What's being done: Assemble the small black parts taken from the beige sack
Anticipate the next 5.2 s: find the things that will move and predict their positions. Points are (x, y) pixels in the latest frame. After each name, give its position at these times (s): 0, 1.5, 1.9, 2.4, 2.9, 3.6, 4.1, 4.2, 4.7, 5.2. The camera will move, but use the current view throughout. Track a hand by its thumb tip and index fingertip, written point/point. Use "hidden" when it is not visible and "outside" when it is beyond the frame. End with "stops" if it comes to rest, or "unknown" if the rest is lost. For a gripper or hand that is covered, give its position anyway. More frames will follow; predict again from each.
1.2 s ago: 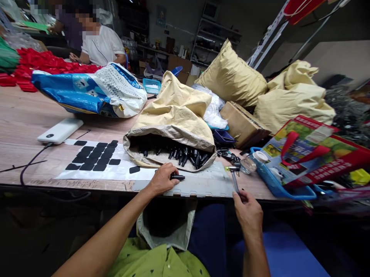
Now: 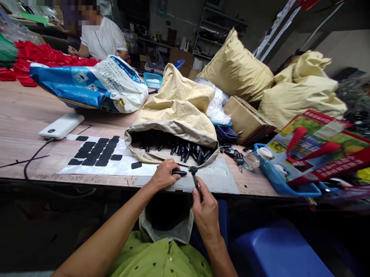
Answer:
small mallet with yellow tip: (199, 192) (233, 194) stops
small black plastic part: (179, 172) (182, 177) (184, 178) (183, 179) (183, 179) (184, 181) (183, 196) (176, 210) hidden hidden
left hand: (178, 175)/(180, 173) (180, 175)/(180, 178) (181, 173)/(178, 179) (182, 174)/(174, 181) (181, 173)/(173, 181) (182, 175)/(173, 181) (183, 171)/(181, 175) (182, 169)/(180, 172) (178, 166)/(177, 169) (151, 148)/(149, 144)
right hand: (196, 190)/(196, 177) (184, 177)/(184, 182) (182, 178)/(183, 182) (181, 181)/(181, 180) (181, 182)/(182, 181) (181, 181)/(184, 186) (186, 196)/(189, 205) (180, 210)/(184, 217) (175, 207)/(171, 206) (173, 213)/(171, 216)

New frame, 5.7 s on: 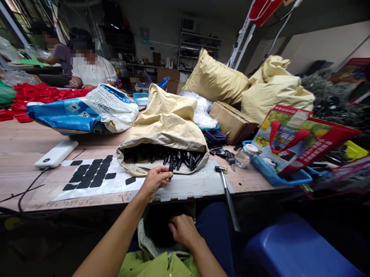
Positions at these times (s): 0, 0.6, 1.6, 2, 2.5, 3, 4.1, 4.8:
small mallet with yellow tip: (227, 194) (227, 194) (227, 194) (228, 191) (192, 197) (191, 194) (225, 192) (225, 192)
small black plastic part: (171, 167) (169, 171) (172, 180) (171, 180) (171, 180) (171, 180) (176, 178) (174, 181)
left hand: (174, 173)/(170, 172) (173, 174)/(172, 171) (173, 182)/(173, 179) (173, 183)/(172, 179) (173, 184)/(173, 179) (173, 183)/(173, 180) (174, 179)/(174, 181) (170, 183)/(173, 183)
right hand: (172, 225)/(171, 228) (176, 188)/(179, 178) (201, 179)/(198, 175) (223, 190)/(226, 189) (190, 195)/(187, 182) (190, 192)/(184, 179) (178, 179)/(175, 177) (173, 185)/(174, 182)

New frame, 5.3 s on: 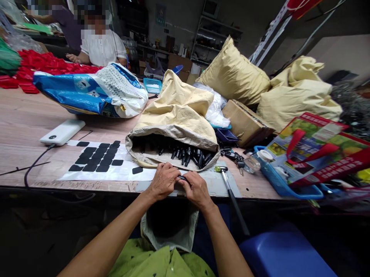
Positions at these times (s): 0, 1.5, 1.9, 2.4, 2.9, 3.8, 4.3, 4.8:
small mallet with yellow tip: (232, 195) (232, 195) (232, 195) (232, 195) (232, 195) (232, 190) (200, 195) (201, 197)
small black plastic part: (181, 178) (176, 222) hidden hidden hidden hidden hidden hidden
left hand: (178, 178)/(179, 179) (173, 225)/(174, 224) (177, 233)/(180, 228) (192, 148)/(188, 147) (181, 175)/(181, 174) (181, 180)/(181, 176) stops
right hand: (181, 180)/(181, 182) (191, 175)/(189, 181) (191, 175)/(189, 181) (194, 174)/(191, 179) (194, 174)/(191, 180) (229, 188)/(230, 189) (200, 199)/(196, 183) (203, 202)/(197, 185)

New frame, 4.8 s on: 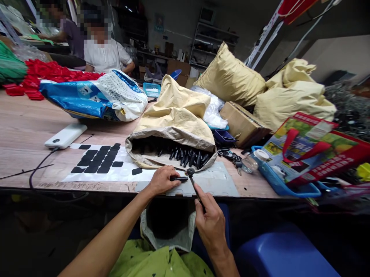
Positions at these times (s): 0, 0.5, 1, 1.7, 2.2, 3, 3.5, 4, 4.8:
small mallet with yellow tip: (198, 195) (228, 190) stops
right hand: (200, 200)/(194, 184) (229, 194)/(228, 181) (186, 178)/(184, 177) (185, 181)/(183, 177) (182, 180)/(181, 181) (182, 179)/(181, 184) (181, 179)/(181, 183) (181, 179)/(181, 181) (180, 181)/(181, 179)

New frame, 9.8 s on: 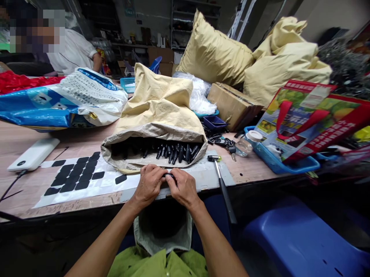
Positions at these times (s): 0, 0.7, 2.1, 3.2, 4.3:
small mallet with yellow tip: (223, 183) (223, 183) (223, 183) (229, 193) (181, 196)
small black plastic part: (168, 175) (165, 176) (167, 212) hidden hidden
left hand: (164, 177)/(169, 173) (161, 177)/(167, 174) (147, 156)/(144, 154) (170, 179)/(168, 175) (169, 180)/(168, 176)
right hand: (168, 176)/(170, 179) (166, 176)/(169, 180) (171, 211)/(175, 215) (221, 195)/(224, 186) (181, 193)/(176, 176)

